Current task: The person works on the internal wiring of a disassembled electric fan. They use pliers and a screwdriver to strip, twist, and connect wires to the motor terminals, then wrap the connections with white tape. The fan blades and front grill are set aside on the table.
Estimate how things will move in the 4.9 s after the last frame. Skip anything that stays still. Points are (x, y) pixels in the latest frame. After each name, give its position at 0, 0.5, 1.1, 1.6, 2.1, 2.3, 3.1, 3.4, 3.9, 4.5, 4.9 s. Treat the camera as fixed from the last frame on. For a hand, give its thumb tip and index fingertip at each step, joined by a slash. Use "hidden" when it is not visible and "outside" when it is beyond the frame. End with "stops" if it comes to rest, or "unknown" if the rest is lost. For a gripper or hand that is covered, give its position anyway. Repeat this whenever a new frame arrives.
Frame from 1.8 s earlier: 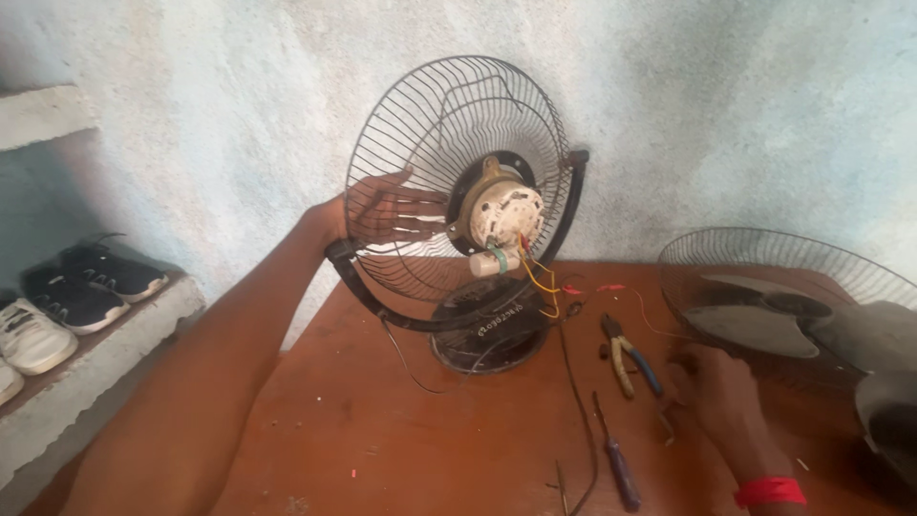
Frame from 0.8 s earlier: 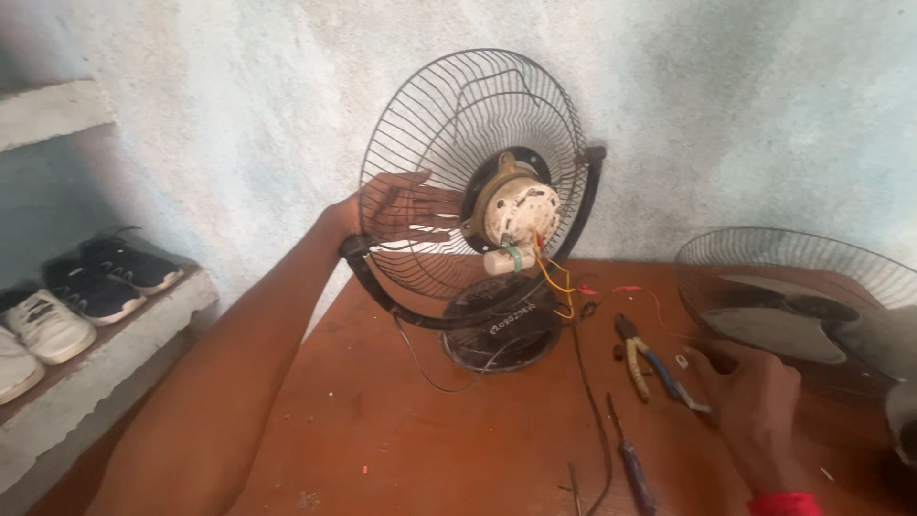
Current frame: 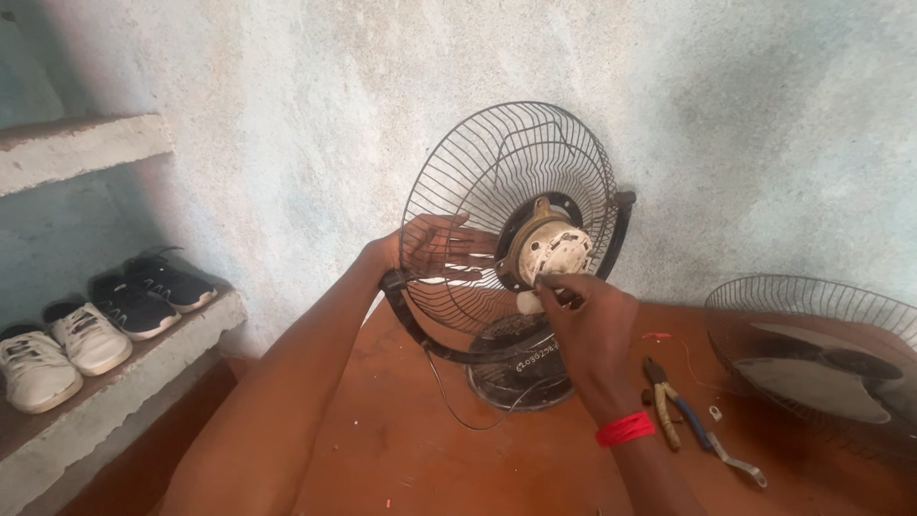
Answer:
white cylindrical capacitor with wires: (539, 300) (538, 301) (539, 301) (540, 300) (539, 300) (539, 301) (538, 301) (540, 303) (576, 294) (567, 282) (567, 281)
right hand: (542, 288)/(546, 275) (538, 282)/(545, 276) (561, 290)/(552, 278) (563, 290)/(558, 273) (559, 298)/(550, 279) (554, 303)/(547, 280) (562, 308)/(569, 287) (541, 297)/(527, 301) (554, 293)/(585, 286) (550, 290)/(552, 274) (544, 291)/(557, 277)

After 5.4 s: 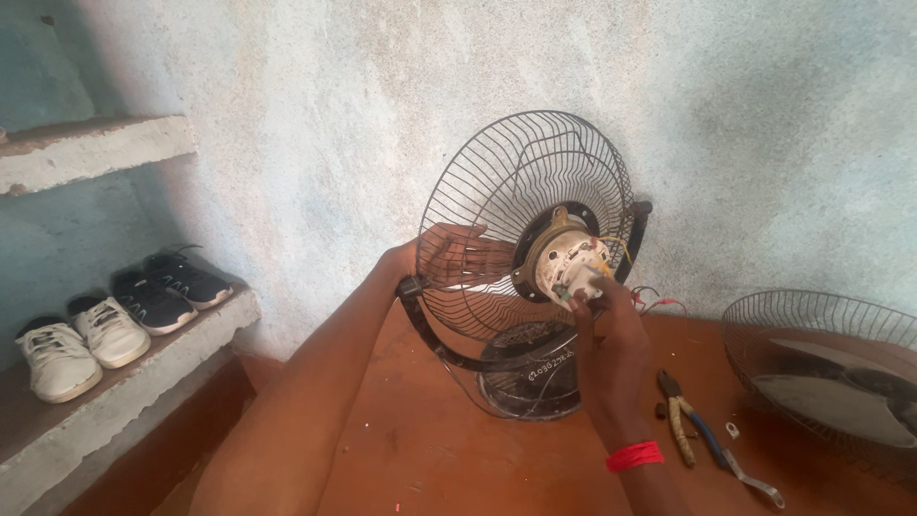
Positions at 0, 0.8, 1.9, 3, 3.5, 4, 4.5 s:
white cylindrical capacitor with wires: (585, 282) (579, 285) (582, 283) (573, 299) (570, 304) stops
right hand: (576, 300)/(594, 277) (557, 297)/(565, 285) (553, 296)/(565, 281) (575, 301)/(580, 272) (577, 307)/(594, 286) (532, 319)/(591, 291) (536, 322)/(596, 293)

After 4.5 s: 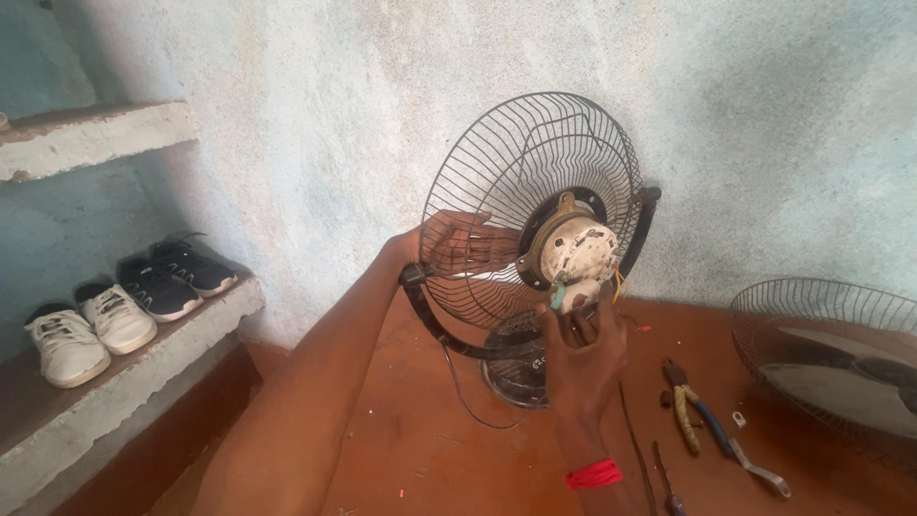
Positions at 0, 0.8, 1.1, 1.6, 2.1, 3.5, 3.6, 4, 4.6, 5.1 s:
right hand: (542, 310)/(604, 281) (582, 314)/(604, 312) (573, 311)/(598, 314) (545, 291)/(575, 294) (555, 308)/(566, 305) (551, 306)/(589, 285) (553, 309)/(585, 289) (552, 314)/(581, 288) (582, 293)/(592, 282) (566, 280)/(576, 278)

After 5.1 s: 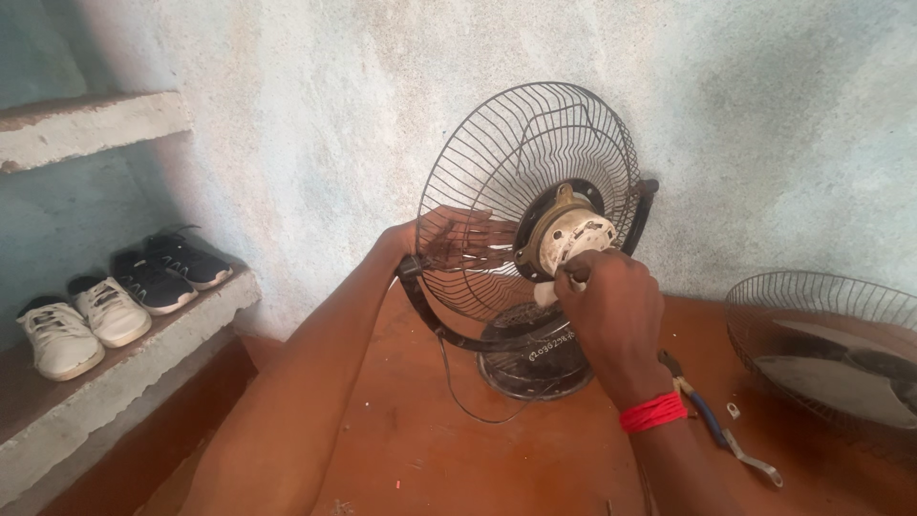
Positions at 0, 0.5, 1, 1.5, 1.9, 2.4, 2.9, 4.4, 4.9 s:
left hand: (490, 210)/(518, 234) (490, 210)/(515, 232) (486, 210)/(511, 232) (487, 206)/(512, 229) (453, 215)/(500, 214) (483, 204)/(505, 230) stops

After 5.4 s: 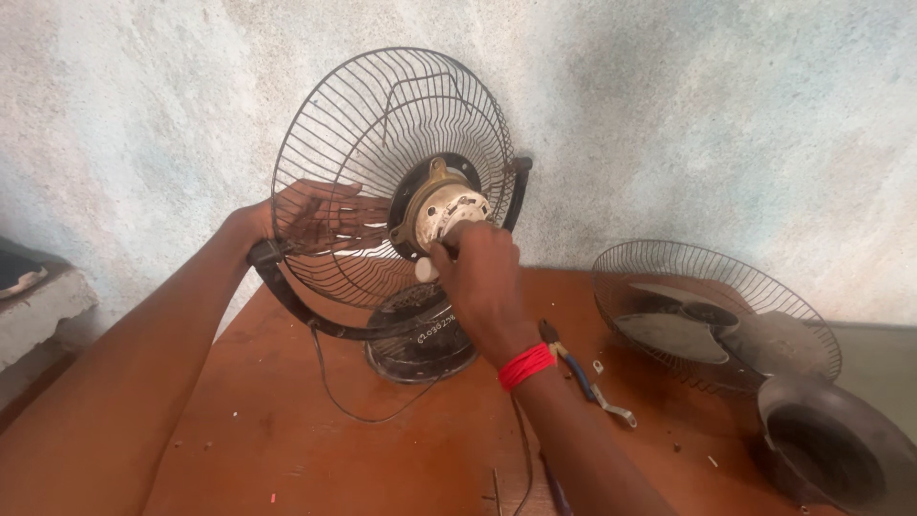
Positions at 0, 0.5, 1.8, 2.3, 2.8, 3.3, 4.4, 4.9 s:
white cylindrical capacitor with wires: (428, 268) (432, 266) (524, 469) (524, 469) (524, 469) (524, 469) (530, 443) (520, 422)
left hand: (356, 186)/(384, 212) (362, 184)/(386, 209) (356, 184)/(384, 208) (356, 185)/(382, 211) (353, 188)/(378, 210) (333, 177)/(362, 183) (524, 425)/(506, 423) (519, 444)/(504, 421)
right hand: (433, 246)/(447, 252) (433, 235)/(448, 254) (433, 235)/(446, 250) (448, 251)/(445, 248) (449, 251)/(443, 247) (461, 265)/(456, 261) (549, 372)/(543, 362) (544, 407)/(529, 381)

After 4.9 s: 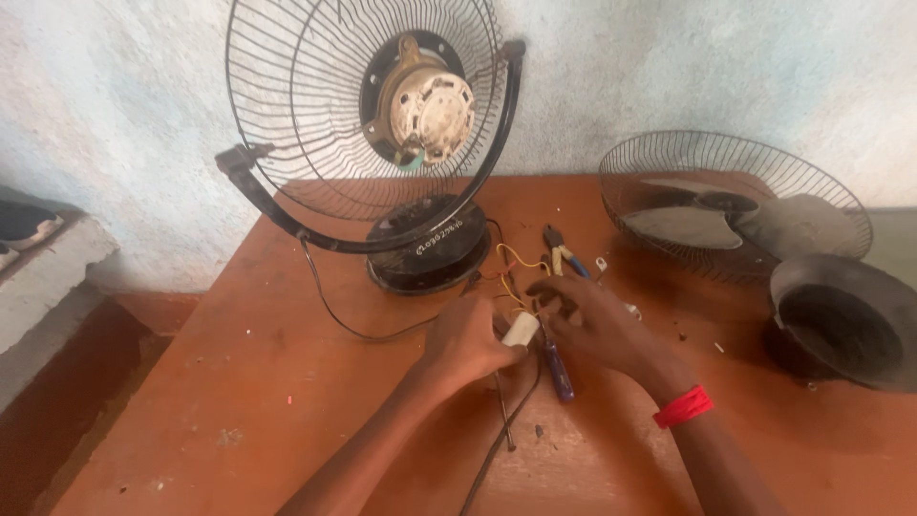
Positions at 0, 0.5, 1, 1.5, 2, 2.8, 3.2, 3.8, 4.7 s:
white cylindrical capacitor with wires: (520, 333) (489, 265) (452, 191) (433, 183) (434, 178) (435, 168) (446, 153) (440, 145) (437, 145)
left hand: (522, 354)/(507, 335) (485, 287)/(479, 257) (408, 177)/(389, 154) (414, 180)/(404, 144) (426, 184)/(412, 149) (444, 189)/(445, 186) (452, 175)/(464, 181) (448, 167)/(468, 188) (438, 187)/(444, 105)
right hand: (547, 318)/(531, 294) (505, 285)/(492, 245) (459, 208)/(466, 189) (443, 205)/(444, 179) (450, 196)/(454, 171) (460, 188)/(459, 143) (469, 183)/(488, 135) (440, 179)/(455, 120) (447, 176)/(448, 118)

